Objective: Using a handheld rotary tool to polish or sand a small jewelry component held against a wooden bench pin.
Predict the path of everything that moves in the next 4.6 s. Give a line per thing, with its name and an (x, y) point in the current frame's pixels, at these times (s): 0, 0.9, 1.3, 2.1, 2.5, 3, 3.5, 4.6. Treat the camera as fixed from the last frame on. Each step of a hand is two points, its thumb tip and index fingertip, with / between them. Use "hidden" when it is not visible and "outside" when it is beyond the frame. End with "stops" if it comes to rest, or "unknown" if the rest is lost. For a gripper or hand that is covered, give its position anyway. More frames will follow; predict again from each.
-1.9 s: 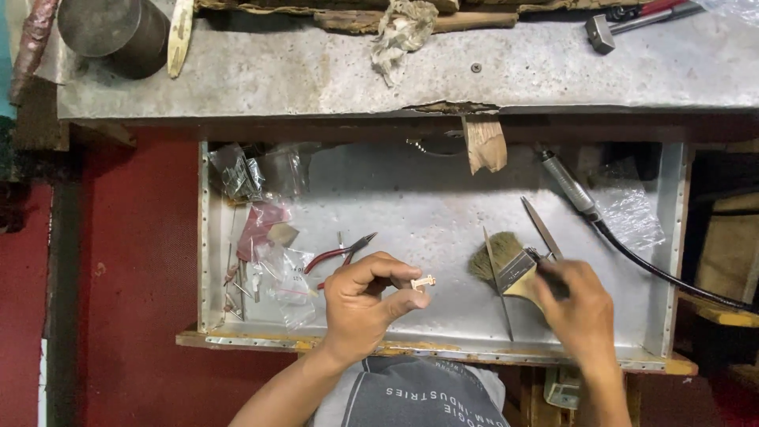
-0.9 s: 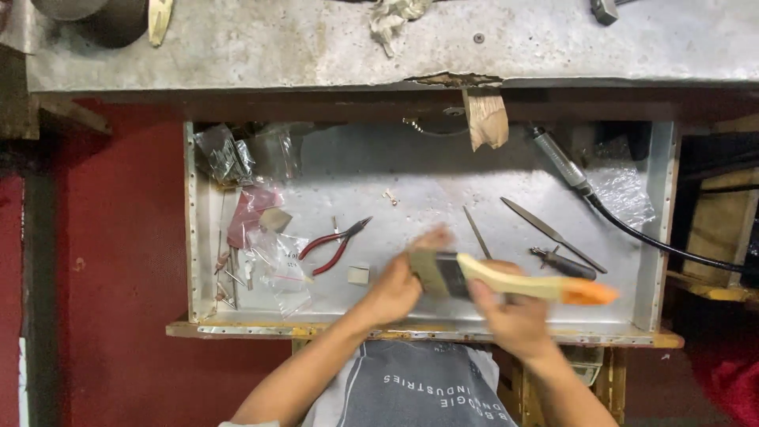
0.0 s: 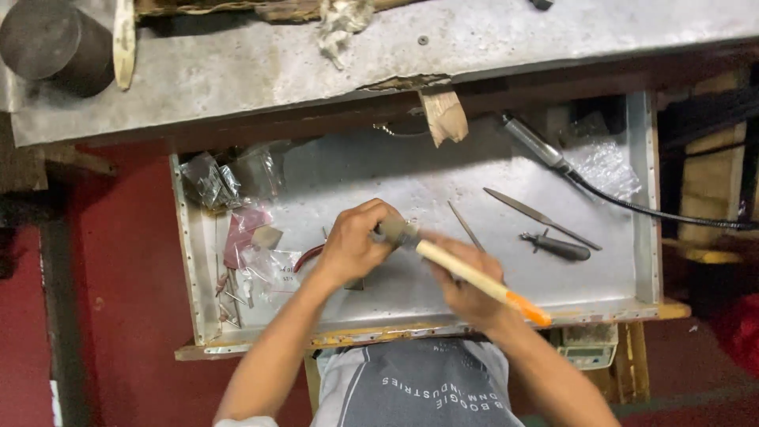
wide paintbrush with orange-tipped wooden handle: (457, 266) (528, 264) (463, 236) (537, 240) (504, 269) (473, 251) (473, 251) (421, 262)
small gold jewelry piece: hidden (394, 243) (404, 245) (422, 240) (450, 261) (669, 349) hidden (634, 342)
left hand: (400, 236)/(397, 232) (379, 217)/(405, 210) (382, 219)/(416, 204) (377, 223)/(425, 211) (443, 262)/(448, 224) (483, 294)/(491, 264) (442, 258)/(445, 235) (449, 272)/(451, 223)
right hand: (413, 256)/(425, 250) (494, 260)/(508, 258) (448, 238)/(464, 231) (502, 225)/(521, 217) (520, 268)/(510, 255) (651, 313)/(636, 319) (612, 347)/(608, 342) (472, 278)/(479, 269)

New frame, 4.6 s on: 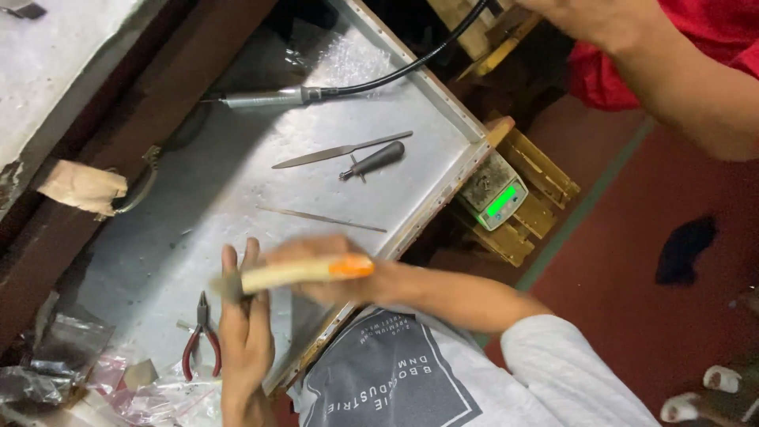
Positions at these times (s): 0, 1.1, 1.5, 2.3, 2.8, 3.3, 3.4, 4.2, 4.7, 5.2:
wide paintbrush with orange-tipped wooden handle: (285, 274) (229, 329) (231, 294) (226, 322) (188, 316) (172, 323) (194, 326) (203, 327) (96, 412) (128, 376)
small gold jewelry piece: (484, 184) (484, 184) (484, 184) (509, 155) (266, 268) (236, 286) (204, 257) outside outside outside
left hand: (261, 292)/(226, 250) (288, 307)/(265, 291) (264, 266)/(256, 260) (258, 298)/(241, 295) (191, 300)/(187, 312) (198, 311)/(184, 287) (226, 315)/(218, 306) (229, 307)/(218, 302) (148, 340)/(120, 336) (182, 326)/(168, 324)
right hand: (275, 284)/(268, 275) (303, 202)/(274, 193) (448, 212)/(374, 204) (511, 160)/(514, 158) (268, 282)/(259, 274) (234, 297)/(226, 298) (240, 303)/(228, 306) outside (103, 328)/(118, 325) outside

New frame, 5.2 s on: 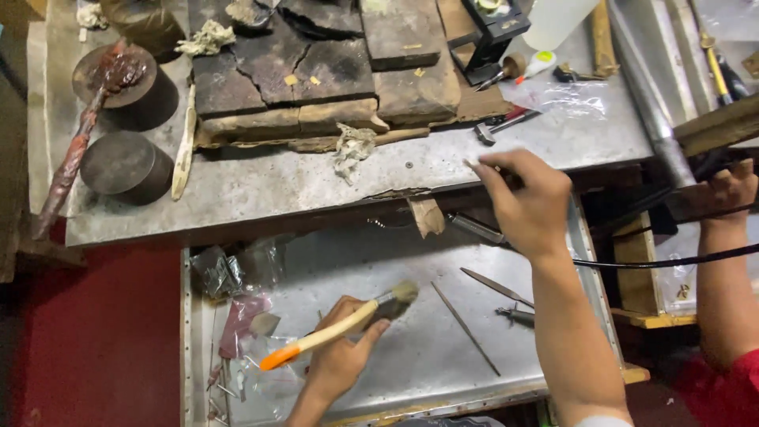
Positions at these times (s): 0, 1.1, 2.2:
wide paintbrush with orange-tipped wooden handle: (344, 325) (413, 367) (411, 387)
left hand: (385, 322)/(375, 313) (359, 317)/(384, 286) (398, 396)/(372, 287)
right hand: (478, 164)/(481, 163) (399, 351)/(395, 334) (487, 369)/(497, 298)

